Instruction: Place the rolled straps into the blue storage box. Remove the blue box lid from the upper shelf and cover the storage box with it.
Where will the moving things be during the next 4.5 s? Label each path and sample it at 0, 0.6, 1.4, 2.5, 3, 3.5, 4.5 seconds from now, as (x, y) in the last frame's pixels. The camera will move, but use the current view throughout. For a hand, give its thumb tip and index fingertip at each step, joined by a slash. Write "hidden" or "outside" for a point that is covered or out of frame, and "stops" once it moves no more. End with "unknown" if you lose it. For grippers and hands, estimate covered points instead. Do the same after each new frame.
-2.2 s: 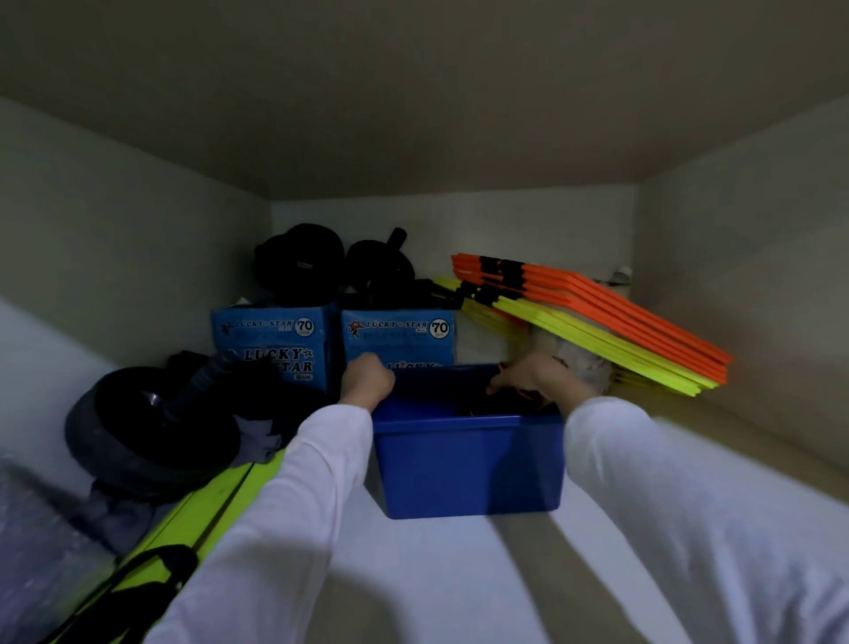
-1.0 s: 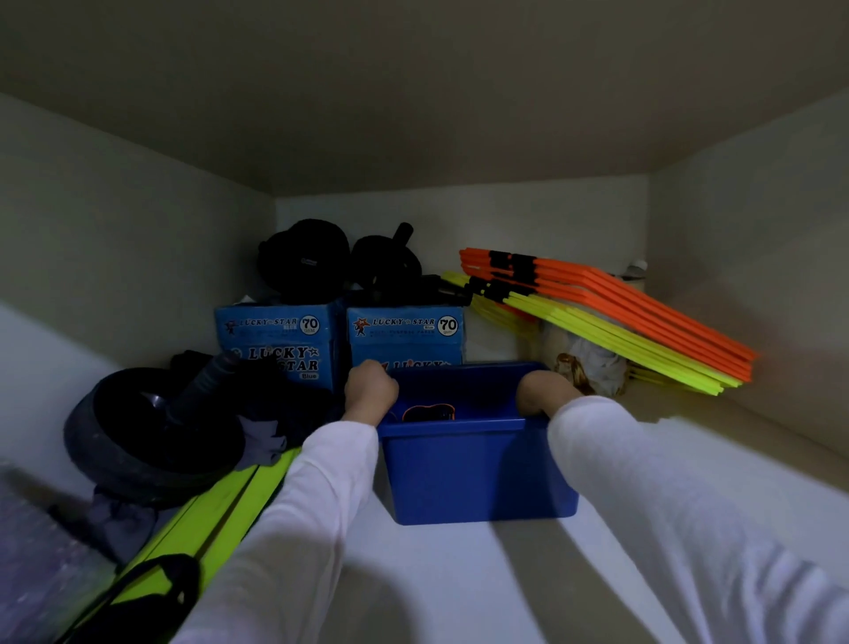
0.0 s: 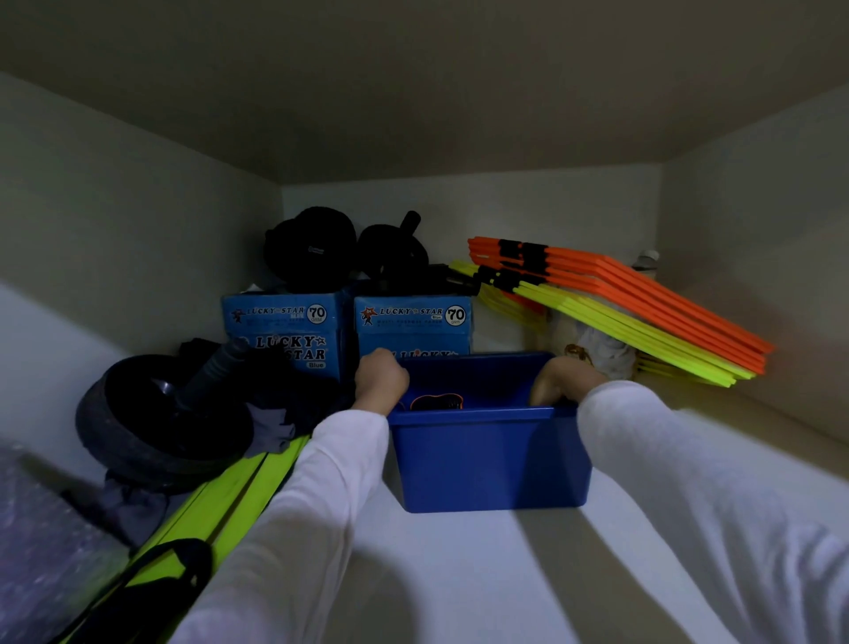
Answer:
left hand: (387, 371)/(384, 373) (384, 368)/(390, 376) (483, 322)/(498, 321) unknown
right hand: (532, 412)/(540, 410) (530, 407)/(543, 410) (720, 293)/(711, 329) unknown

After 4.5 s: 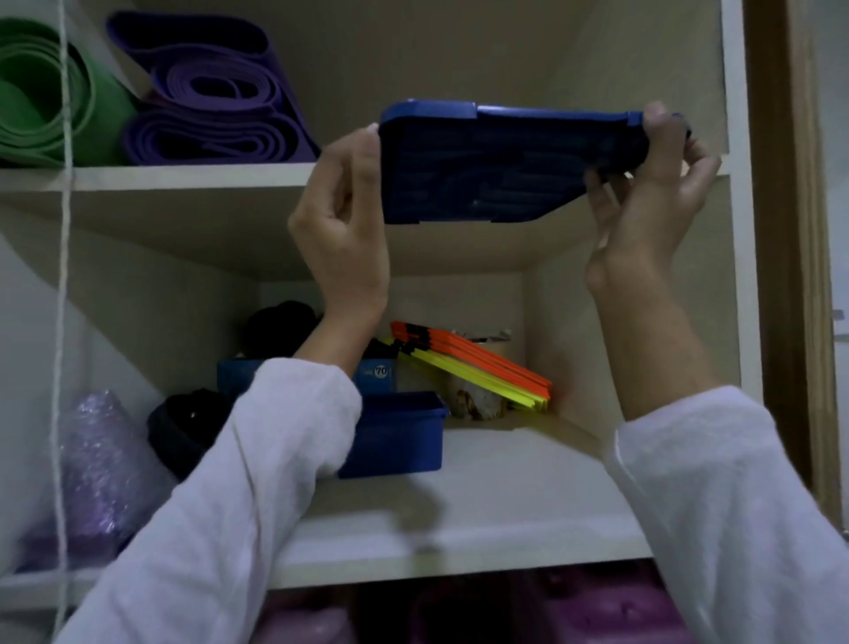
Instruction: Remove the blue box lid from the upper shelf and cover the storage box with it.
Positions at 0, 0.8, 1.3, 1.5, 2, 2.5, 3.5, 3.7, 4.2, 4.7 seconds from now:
blue plastic box lid: (511, 161) (452, 378) (439, 395) (421, 392) (389, 386) (389, 405) stops
left hand: (362, 141)/(383, 128) (347, 357)/(356, 361) (373, 396)/(375, 399) (357, 395)/(360, 395) (336, 385)/(330, 385) (334, 410)/(336, 406) (336, 415)/(328, 417) (337, 413)/(337, 415) (340, 409)/(331, 411) (340, 412)/(330, 413)
right hand: (647, 114)/(662, 127) (563, 363)/(557, 365) (511, 369)/(508, 368) (491, 364)/(486, 371) (441, 386)/(441, 383) (445, 403)/(437, 404) (440, 406)/(438, 408) (438, 403)/(437, 403) stops

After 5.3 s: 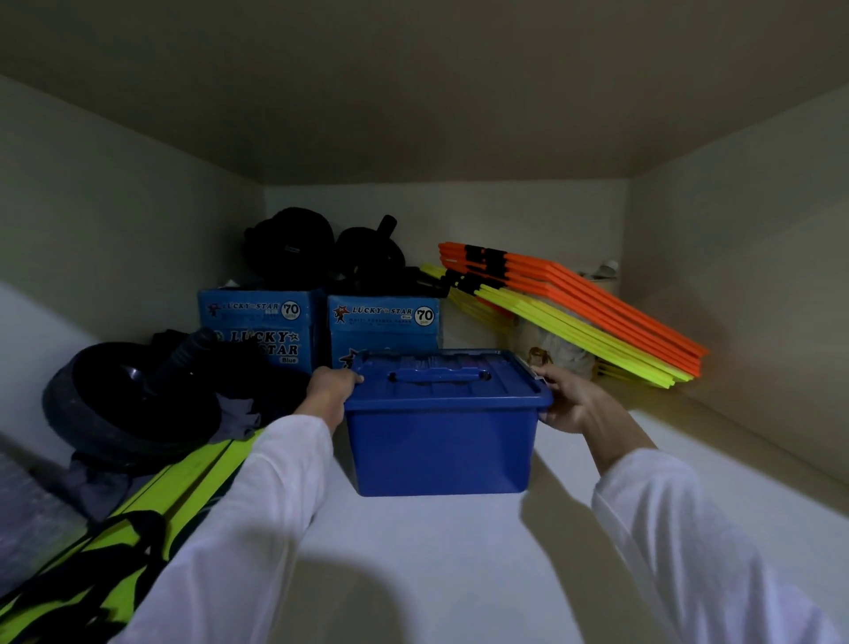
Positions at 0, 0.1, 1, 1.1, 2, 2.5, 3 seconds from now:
right hand: (526, 368)/(524, 379) (524, 370)/(522, 379) (515, 379)/(517, 379) (515, 380)/(518, 379) (514, 380)/(514, 379) (513, 380)/(516, 379) (528, 388)/(531, 388)

